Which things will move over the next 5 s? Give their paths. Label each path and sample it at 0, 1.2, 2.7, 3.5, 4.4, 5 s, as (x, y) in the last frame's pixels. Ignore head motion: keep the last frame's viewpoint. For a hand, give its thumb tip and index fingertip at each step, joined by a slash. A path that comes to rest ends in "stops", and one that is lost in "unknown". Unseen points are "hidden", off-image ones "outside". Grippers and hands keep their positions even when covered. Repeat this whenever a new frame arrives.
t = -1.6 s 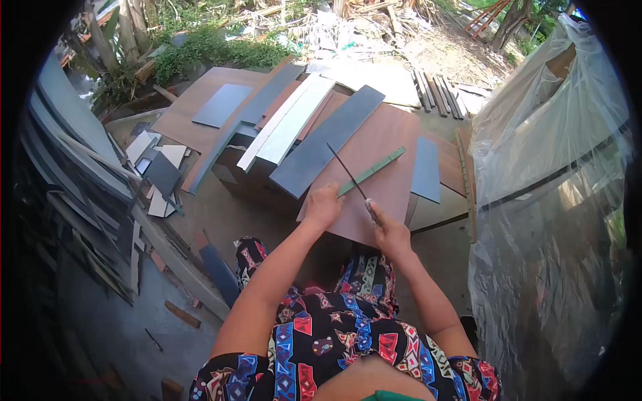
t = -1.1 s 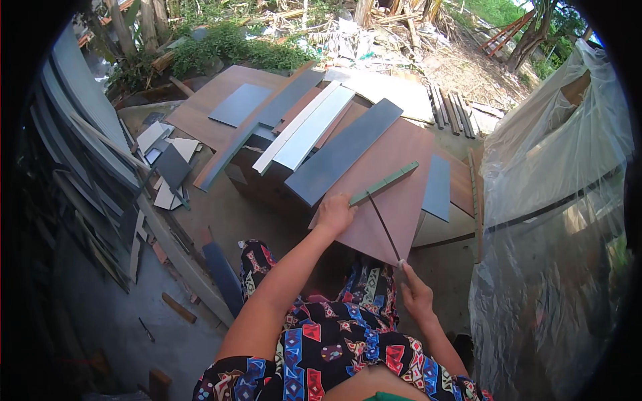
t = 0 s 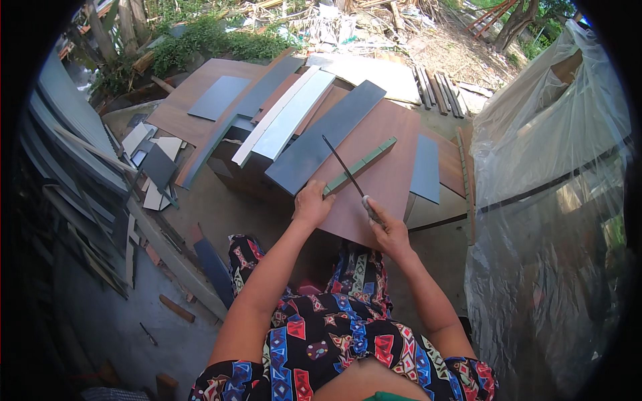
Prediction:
hacksaw blade with cloth-wrapped handle: (352, 178) (365, 198) (377, 215) (336, 190) (330, 182) (352, 210)
right hand: (373, 223)/(371, 200) (389, 247)/(386, 225) (397, 259)/(396, 238) (362, 237)/(359, 213) (357, 228)/(352, 205) (379, 256)/(376, 232)

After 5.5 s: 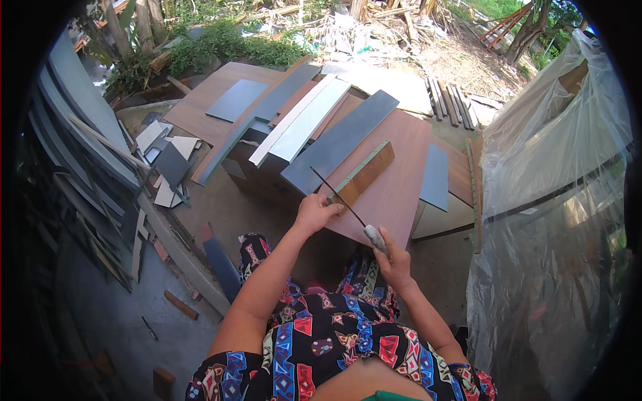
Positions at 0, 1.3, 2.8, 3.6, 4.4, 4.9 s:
brown wooden strip with green notched edge: (361, 176) (341, 205) (255, 216) (244, 220) (278, 218) (318, 216)
hacksaw blade with cloth-wrapped handle: (350, 209) (374, 207) (452, 397) (380, 391) (338, 195) (355, 202)
left hand: (339, 209)/(330, 209) (318, 225)/(324, 228) (222, 260)/(230, 248) (219, 266)/(227, 252) (250, 248)/(252, 237) (293, 239)/(292, 224)
right hand: (376, 251)/(380, 229) (378, 262)/(377, 257) outside outside (357, 252)/(357, 226) (377, 249)/(374, 226)

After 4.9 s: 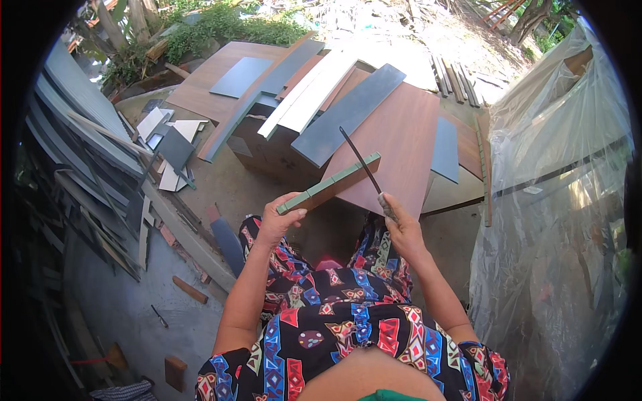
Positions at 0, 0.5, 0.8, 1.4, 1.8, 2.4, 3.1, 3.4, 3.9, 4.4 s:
brown wooden strip with green notched edge: (330, 185) (330, 186) (331, 184) (326, 185) (337, 175) (341, 170) stops
hacksaw blade with cloth-wrapped handle: (367, 170) (364, 177) (360, 176) (358, 176) (383, 191) (369, 154) (361, 143) (386, 189) (391, 182) (381, 171)
left hand: (304, 210)/(304, 195) (304, 210)/(303, 199) (303, 211)/(305, 196) (345, 186)/(335, 178) (356, 176)/(347, 168) (359, 169)/(350, 161) stops
right hand: (390, 219)/(387, 195) (386, 223)/(384, 197) (384, 225)/(380, 199) (380, 230)/(377, 201) (398, 244)/(399, 216) (389, 200)/(384, 176) (382, 187)/(376, 164) (405, 240)/(403, 216) (412, 235)/(411, 209) (401, 223)/(398, 197)

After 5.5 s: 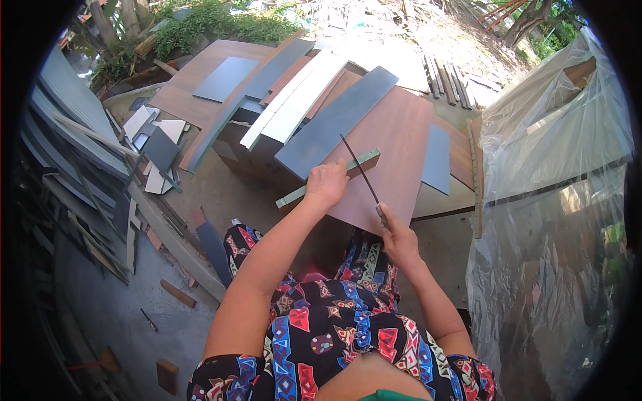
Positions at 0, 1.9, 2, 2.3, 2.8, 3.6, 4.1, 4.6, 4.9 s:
brown wooden strip with green notched edge: (328, 179) (339, 171) stops
hacksaw blade with cloth-wrapped handle: (366, 179) (385, 194) (386, 192) (368, 152) (387, 186) (388, 184) (374, 163) (366, 151) (361, 143)
left hand: (347, 178)/(338, 170) (355, 168)/(348, 162) stops
right hand: (388, 230)/(384, 203) (400, 242)/(399, 218) (401, 240)/(400, 216) (391, 200)/(386, 173) (404, 230)/(402, 207) (409, 230)/(404, 207) (398, 212)/(392, 188) (391, 193)/(385, 168) (386, 188)/(380, 164)

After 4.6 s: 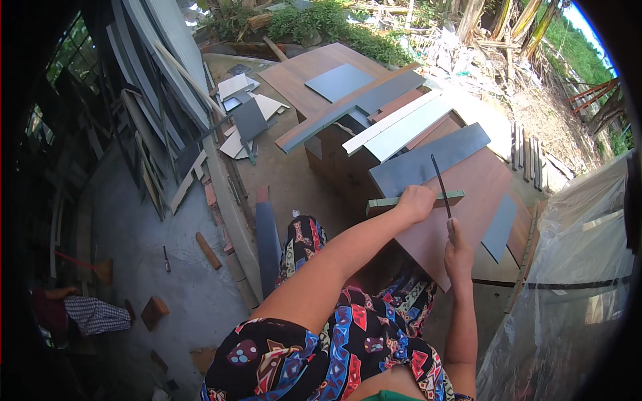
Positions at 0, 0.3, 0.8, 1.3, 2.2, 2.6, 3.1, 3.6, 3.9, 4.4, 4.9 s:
hacksaw blade with cloth-wrapped handle: (444, 196) (442, 188) (447, 209) (437, 174) (438, 176) (450, 233) (441, 191) (444, 194) (441, 199) (437, 184) (447, 230)
right hand: (452, 242)/(455, 218) (449, 236)/(452, 213) (451, 254)/(455, 230) (445, 215)/(447, 191) (448, 222)/(449, 197) (451, 277)/(458, 255) (447, 240)/(451, 216) (450, 241)/(453, 216) (443, 248)/(448, 223) (442, 230)/(447, 205) (447, 278)/(455, 255)

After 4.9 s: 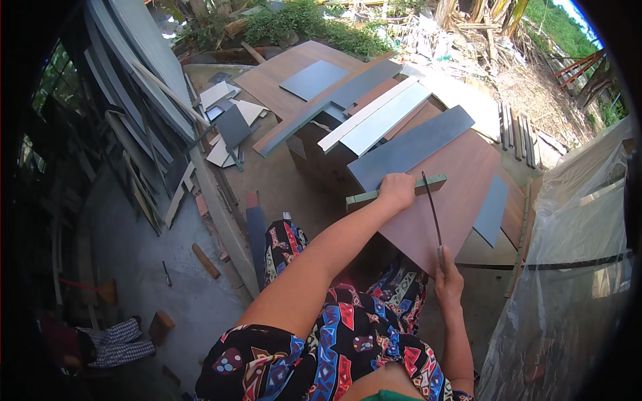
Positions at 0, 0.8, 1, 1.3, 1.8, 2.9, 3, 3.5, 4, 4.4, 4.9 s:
hacksaw blade with cloth-wrapped handle: (435, 219) (438, 219) (428, 181) (431, 199) (429, 178) (436, 205) (440, 224) (427, 173) (437, 208) (429, 182) (432, 197)
right hand: (441, 268)/(447, 244) (443, 266)/(449, 243) (438, 231)/(439, 205) (441, 250)/(443, 225) (437, 229)/(439, 204) (442, 255)/(446, 232) (444, 270)/(449, 248) (436, 224)/(438, 199) (442, 256)/(447, 233) (438, 232)/(439, 207) (441, 246)/(444, 222)

